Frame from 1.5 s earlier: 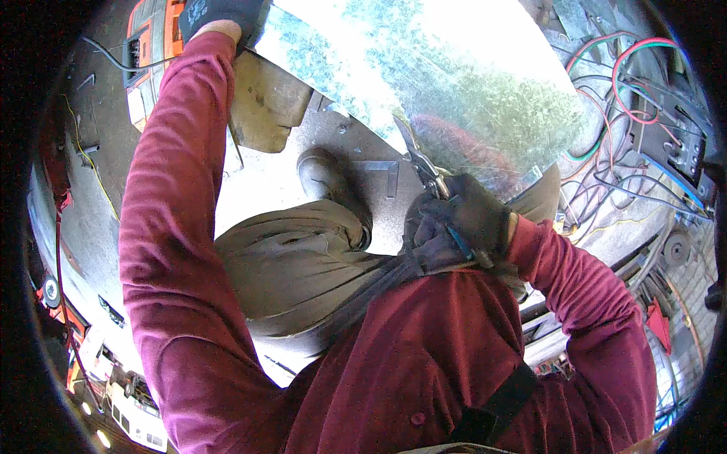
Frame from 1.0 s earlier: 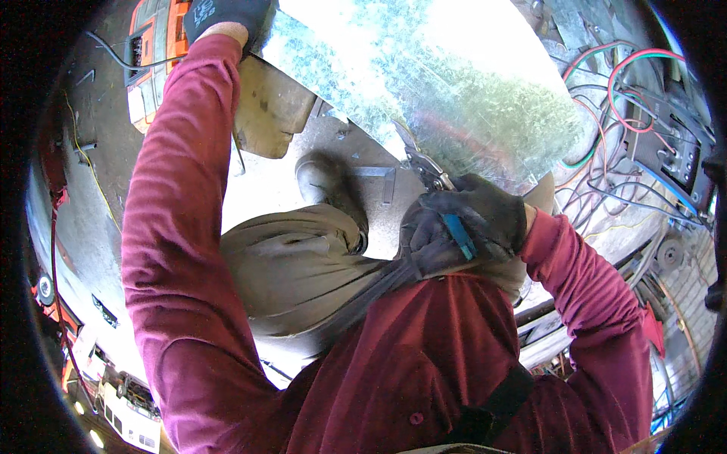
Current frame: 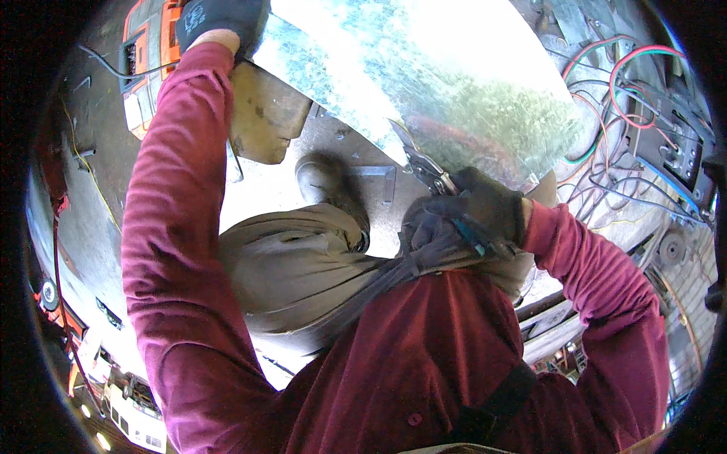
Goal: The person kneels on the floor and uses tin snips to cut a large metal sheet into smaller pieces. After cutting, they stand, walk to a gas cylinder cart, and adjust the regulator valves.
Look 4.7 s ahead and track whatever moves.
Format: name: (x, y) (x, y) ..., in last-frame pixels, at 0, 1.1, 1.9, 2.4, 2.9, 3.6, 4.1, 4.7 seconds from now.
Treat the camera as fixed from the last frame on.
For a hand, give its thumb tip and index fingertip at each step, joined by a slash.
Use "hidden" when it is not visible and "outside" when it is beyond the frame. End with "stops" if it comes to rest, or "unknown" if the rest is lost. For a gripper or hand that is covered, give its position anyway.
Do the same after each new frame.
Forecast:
tin snips with blue handles: (443, 188) (439, 181) (437, 176) (437, 174) (437, 173) (440, 183) (435, 182) (434, 182)
large galvanized metal sheet: (426, 77) (422, 70) (419, 69) (417, 63) (413, 64) (418, 69) stops
right hand: (427, 208)/(428, 200) (437, 206)/(430, 213) (427, 182)/(423, 196) (436, 191)/(432, 201) (455, 203)/(437, 194) (486, 227)/(463, 211) (448, 211)/(452, 214) (439, 221)/(431, 212)

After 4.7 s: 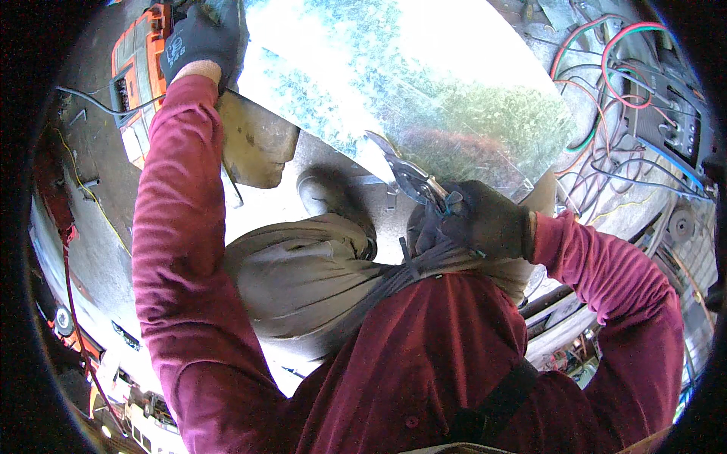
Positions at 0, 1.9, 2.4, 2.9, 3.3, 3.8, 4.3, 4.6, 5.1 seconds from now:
tin snips with blue handles: (429, 191) (362, 157) (372, 147) (408, 171) (507, 150) (513, 158) (533, 128) (549, 119) (587, 167)
large galvanized metal sheet: (407, 79) (363, 49) (345, 34) (352, 28) (351, 28) (348, 29) (361, 59) (353, 61) (330, 59)
left hand: (226, 3)/(199, 16) (251, 135)/(214, 81) (269, 109)/(226, 70) (262, 98)/(230, 63) (260, 89)/(237, 63) (265, 85)/(247, 63) (285, 104)/(230, 62) (275, 108)/(226, 75) (275, 115)/(222, 73)
right hand: (437, 228)/(429, 220) (352, 176)/(366, 177) (364, 153)/(378, 162) (421, 185)/(434, 189) (509, 177)/(496, 177) (497, 234)/(510, 160) (486, 202)/(546, 49) (506, 189)/(562, 35) (532, 264)/(606, 73)

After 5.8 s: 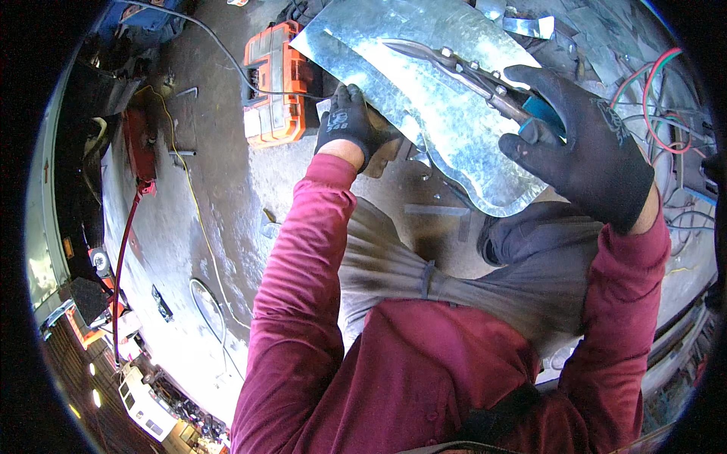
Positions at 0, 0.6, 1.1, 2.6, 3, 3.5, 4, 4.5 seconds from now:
tin snips with blue handles: (488, 89) (490, 86) (507, 91) (532, 61) (546, 37) (564, 83) (554, 78) (545, 68)
large galvanized metal sheet: (426, 91) (434, 99) (441, 101) (444, 86) (445, 86) (447, 77) (448, 79) (437, 89)
left hand: (389, 129)/(350, 83) (393, 132)/(354, 86) (385, 126)/(356, 92) (388, 126)/(349, 82) (394, 127)/(351, 82) (397, 127)/(351, 81) (345, 85)/(331, 73) (352, 85)/(340, 77)
right hand: (515, 139)/(518, 72) (499, 134)/(505, 69) (520, 145)/(519, 88) (526, 100)/(531, 60) (540, 74)/(543, 57) (559, 87)/(559, 97) (555, 94)/(555, 95) (552, 99)/(554, 79)

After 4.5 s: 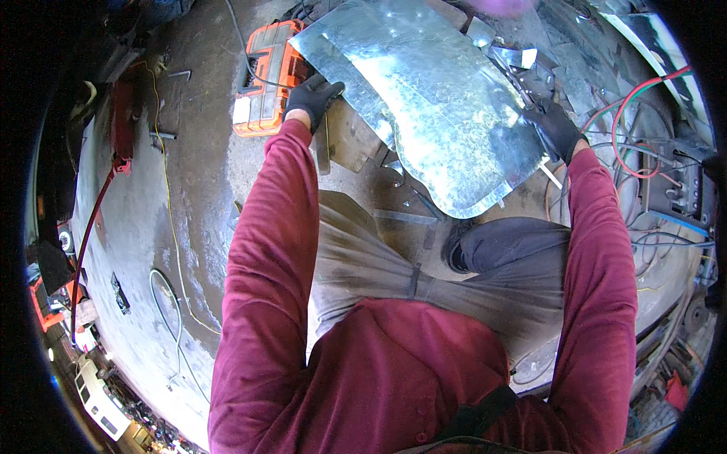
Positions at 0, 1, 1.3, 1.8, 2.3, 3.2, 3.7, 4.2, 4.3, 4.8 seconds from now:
tin snips with blue handles: (520, 91) (451, 122) (433, 177) (433, 177) (423, 179) (398, 159) (393, 156) (393, 156) (392, 158) (403, 163)
large galvanized metal sheet: (420, 100) (418, 99) (429, 99) (428, 99) (421, 103) (403, 99) (405, 94) (403, 86) (402, 86) (394, 76)
left hand: (343, 87)/(332, 79) (340, 115)/(317, 75) (348, 117)/(317, 75) (349, 119)/(319, 77) (325, 80)/(304, 78) (298, 69)/(291, 70) (327, 90)/(320, 94) (328, 88)/(320, 92) (333, 92)/(321, 92) (344, 84)/(328, 82)
right hand: (524, 118)/(528, 102) (448, 139)/(449, 131) (449, 181)/(451, 199) (439, 170)/(434, 191) (429, 191)/(432, 199) (396, 163)/(403, 183) (389, 158)/(396, 177) (392, 155)/(397, 170) (394, 154)/(396, 168) (395, 146)/(388, 162)

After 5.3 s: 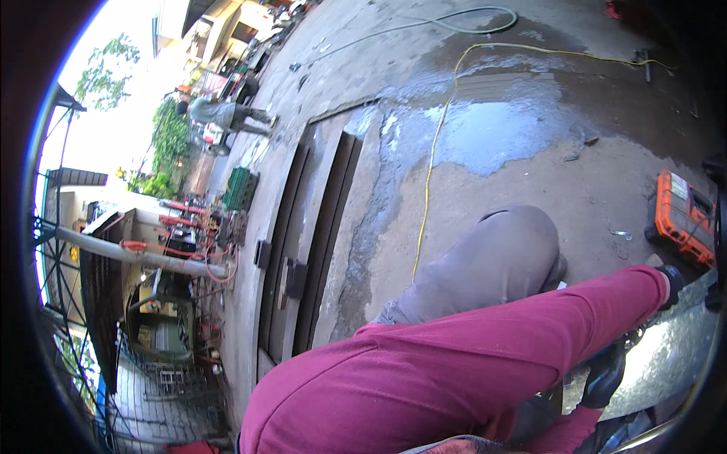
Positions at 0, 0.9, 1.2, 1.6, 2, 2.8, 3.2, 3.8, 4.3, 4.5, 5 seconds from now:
tin snips with blue handles: (608, 346) (609, 348) (614, 347) (614, 346) (614, 349) (604, 362) (598, 368) (605, 356) (601, 363) (598, 363) (604, 364)
large galvanized metal sheet: (659, 346) (659, 347) (658, 344) (663, 340) (661, 344) (659, 344) (654, 346) (643, 355) (638, 358) (634, 359) (639, 364)
left hand: (670, 301)/(674, 288) (660, 308)/(663, 300) (662, 303)/(662, 295) (657, 302)/(660, 294) (649, 307)/(653, 299) (626, 321)/(626, 312) (607, 321)/(616, 313) (625, 316)/(616, 316) (623, 325)/(614, 325) (626, 314)/(611, 318) (635, 323)/(618, 333)
right hand: (621, 352)/(618, 333) (620, 361)/(615, 346) (620, 359)/(614, 344) (622, 358)/(616, 343) (608, 358)/(614, 343) (611, 369)/(607, 355) (605, 368)/(598, 359) (607, 357)/(595, 354) (594, 375)/(593, 358) (591, 376)/(589, 359) (603, 377)/(592, 365)

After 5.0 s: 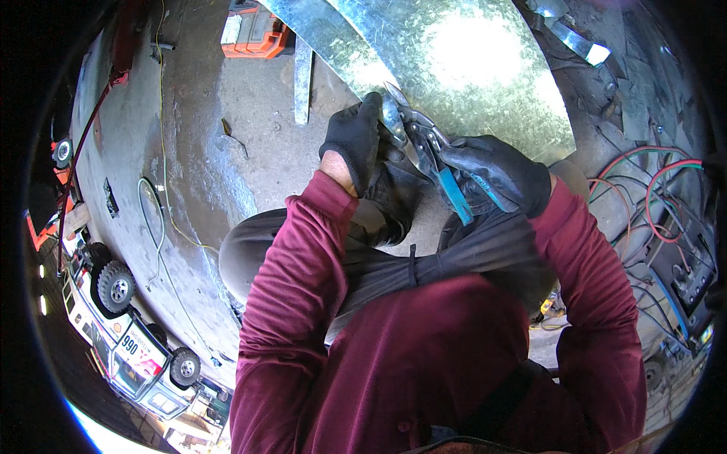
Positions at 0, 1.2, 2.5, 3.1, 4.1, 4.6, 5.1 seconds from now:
tin snips with blue handles: (429, 148) (432, 154) (437, 138) (441, 136) (445, 138) (443, 140) (449, 137)
left hand: (375, 94)/(394, 116) (379, 101)/(401, 118) (383, 94)/(406, 108) (398, 105)/(413, 122) (376, 88)/(391, 111) (378, 88)/(397, 98) (382, 92)/(405, 111)
right hand: (446, 151)/(431, 166) (425, 177)/(425, 182) (431, 161)/(435, 170) (432, 156)/(433, 159) (441, 158)/(444, 169) (435, 159)/(436, 165) (444, 155)/(441, 164)

